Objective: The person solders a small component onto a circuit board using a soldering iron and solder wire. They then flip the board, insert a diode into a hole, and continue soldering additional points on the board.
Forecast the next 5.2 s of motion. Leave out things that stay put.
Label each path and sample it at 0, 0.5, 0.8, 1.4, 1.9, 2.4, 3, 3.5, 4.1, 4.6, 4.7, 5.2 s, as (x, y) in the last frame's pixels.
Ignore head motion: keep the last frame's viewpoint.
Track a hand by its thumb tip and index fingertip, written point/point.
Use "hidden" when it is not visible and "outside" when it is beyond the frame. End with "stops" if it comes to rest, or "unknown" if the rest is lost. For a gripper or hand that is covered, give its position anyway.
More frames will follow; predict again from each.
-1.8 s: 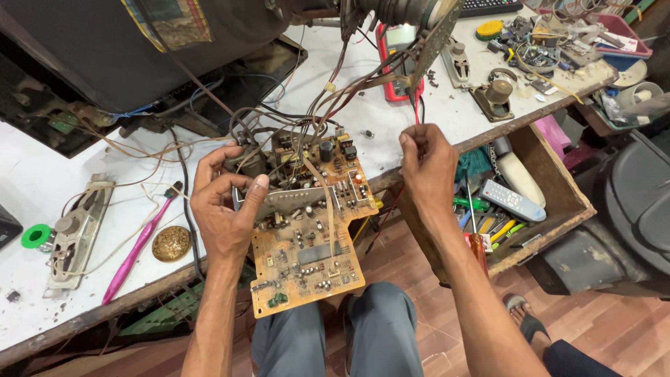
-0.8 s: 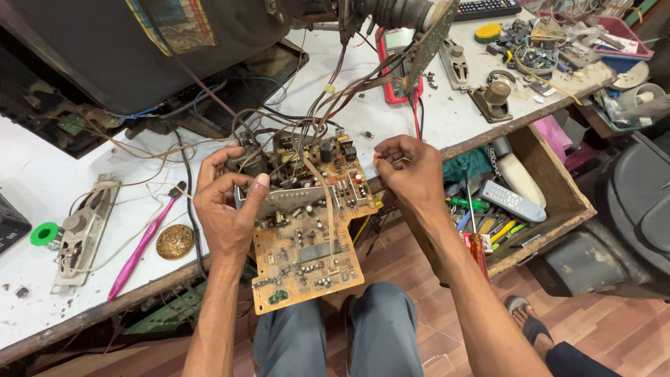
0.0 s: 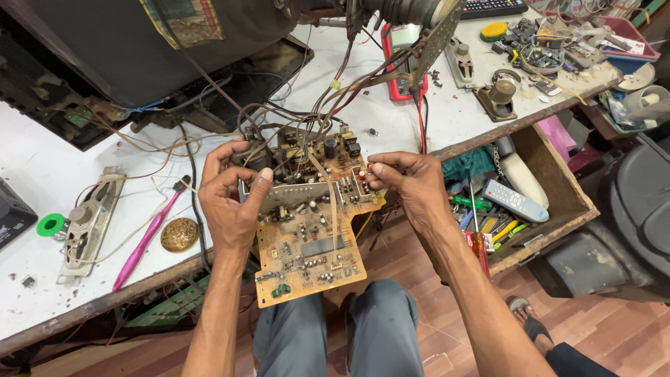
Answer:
circuit board, tan on top and green underneath: (310, 217) (313, 217) (312, 216) (314, 215) (315, 212) (315, 211) (317, 211) (318, 210) (320, 211) (320, 215) (319, 216) (313, 232)
small orange electronic component: (368, 167) (365, 169) (357, 173) (355, 174) hidden hidden hidden hidden (358, 168) (361, 168) (359, 171) hidden
right hand: (376, 166)/(372, 159) (372, 171)/(367, 163) (364, 176)/(360, 166) (359, 175)/(359, 168) (364, 176)/(358, 169) (367, 172)/(362, 168) (357, 173)/(358, 168) (381, 178)/(354, 169) (386, 188)/(362, 172) (387, 184)/(361, 170) (390, 179)/(370, 163) (325, 293)/(327, 262)

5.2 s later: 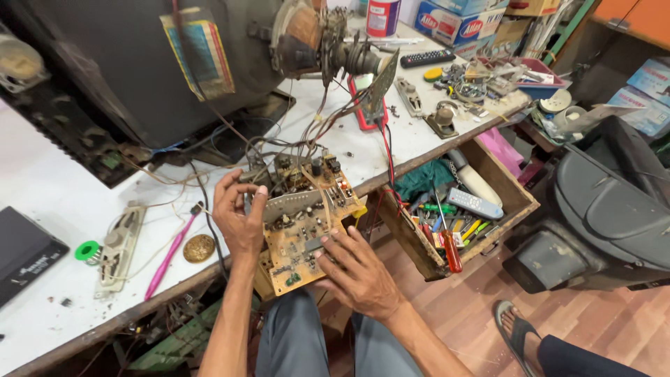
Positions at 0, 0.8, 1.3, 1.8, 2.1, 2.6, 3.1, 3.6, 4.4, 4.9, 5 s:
circuit board, tan on top and green underneath: (304, 218) (321, 184) (339, 177) (328, 177) (330, 174) (323, 169) stops
yellow soldering iron: hidden hidden outside outside outside outside outside outside (191, 272) (202, 264) (221, 256)
green spool of solder wire: (89, 251) (89, 251) (89, 251) (89, 251) (89, 251) (89, 251) (89, 251) (89, 251) (75, 261) (27, 261) (15, 256)
left hand: (261, 190)/(256, 189) (291, 146)/(270, 106) (285, 222)/(279, 212) (305, 243)/(302, 237) (311, 241)/(307, 236) (275, 287)/(268, 277) outside outside (71, 284)/(85, 246) (27, 276)/(29, 242) (27, 265)/(21, 237)
right hand: (320, 284)/(318, 254) (380, 236)/(377, 210) (415, 199)/(392, 191) (401, 183)/(380, 179) (400, 182)/(381, 179) (386, 192)/(389, 183) (262, 307)/(257, 290) outside (200, 268)/(202, 259) (215, 260)/(219, 250) (242, 257)/(244, 245)

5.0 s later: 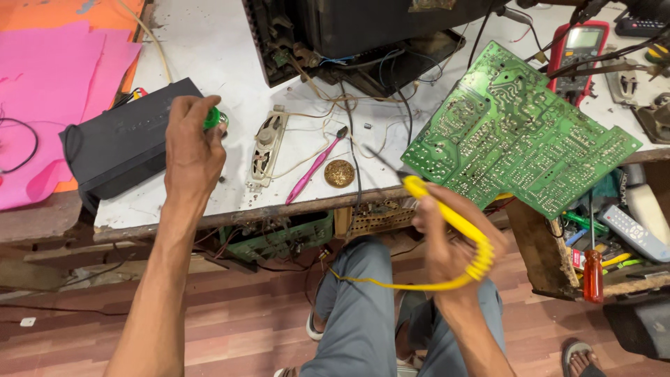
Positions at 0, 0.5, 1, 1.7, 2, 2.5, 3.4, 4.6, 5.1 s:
yellow soldering iron: (421, 192) (483, 237) (440, 206) (447, 207) (443, 208) (536, 244) (566, 238) (545, 250) (534, 250)
green spool of solder wire: (214, 118) (352, 177) (321, 171) (321, 172) (321, 171) (338, 184) (482, 258) (423, 187) (420, 186)
left hand: (220, 131)/(223, 103) (368, 187)/(366, 164) (330, 175)/(328, 155) (332, 176)/(328, 158) (332, 176)/(328, 157) (357, 187)/(356, 174) (499, 271)/(495, 253) (445, 181)/(446, 176) (444, 178)/(443, 173)
right hand: (432, 199)/(435, 188) (491, 255)/(490, 230) (451, 206)/(441, 195) (463, 204)/(449, 195) (457, 205)/(445, 196) (568, 268)/(549, 244) (509, 257)/(556, 252) (586, 268)/(548, 244) (568, 261)/(533, 242)

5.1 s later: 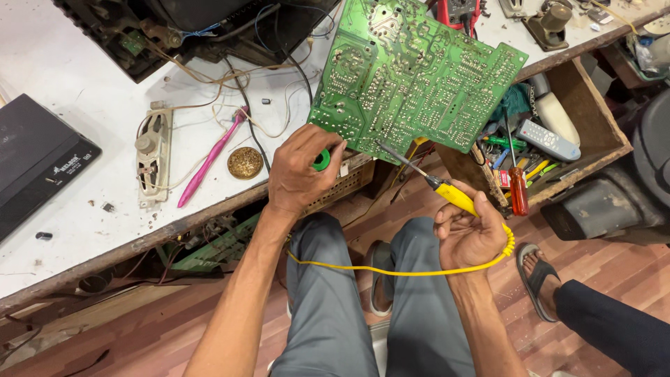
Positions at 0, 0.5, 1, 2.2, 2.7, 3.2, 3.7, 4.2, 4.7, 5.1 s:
right hand: (486, 196)/(453, 185) (481, 194)/(450, 184) (482, 194)/(451, 183) (483, 192)/(452, 179) (488, 190)/(456, 178) (487, 189)/(454, 177) (488, 181)/(455, 174) stops

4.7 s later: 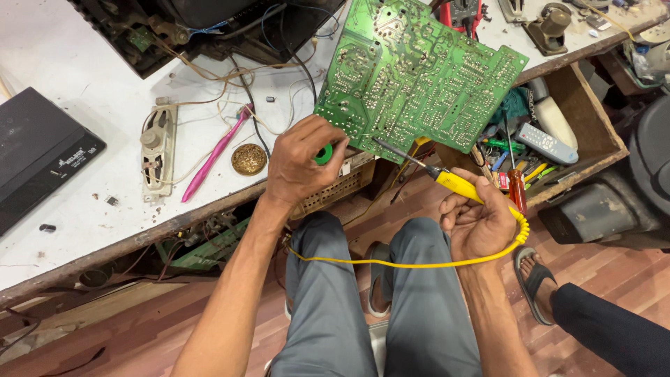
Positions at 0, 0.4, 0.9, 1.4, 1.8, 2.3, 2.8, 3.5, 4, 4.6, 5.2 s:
yellow soldering iron: (454, 182) (454, 182) (455, 182) (453, 182) (453, 182) (452, 181) (453, 182) (454, 184) (441, 189) (426, 197) (423, 199)
right hand: (487, 180)/(454, 174) (487, 180)/(455, 173) (487, 180)/(454, 173) (487, 181)/(457, 171) (487, 180)/(455, 173) (483, 181)/(454, 172) (486, 182)/(455, 173) (481, 185)/(456, 172) (460, 198)/(449, 182) (436, 209)/(428, 192) (434, 212)/(425, 194)

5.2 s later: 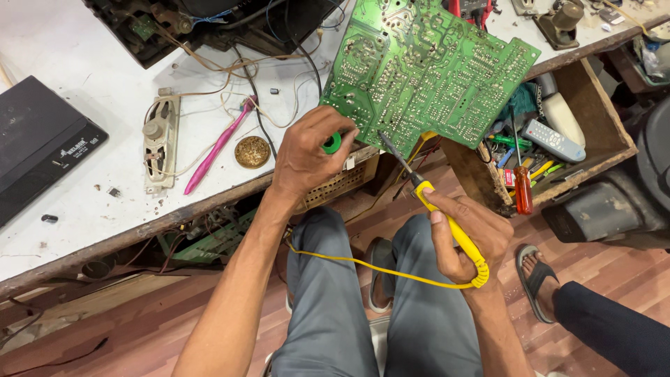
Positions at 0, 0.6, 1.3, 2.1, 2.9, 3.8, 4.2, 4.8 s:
yellow soldering iron: (429, 197) (430, 197) (435, 191) (454, 183) (455, 184) (453, 183) (453, 183) (451, 198)
right hand: (440, 210)/(431, 192) (440, 211)/(432, 191) (447, 205)/(441, 186) (482, 189)/(458, 172) (482, 187)/(456, 172) (480, 186)/(455, 171) (478, 186)/(454, 171) (482, 204)/(455, 189)

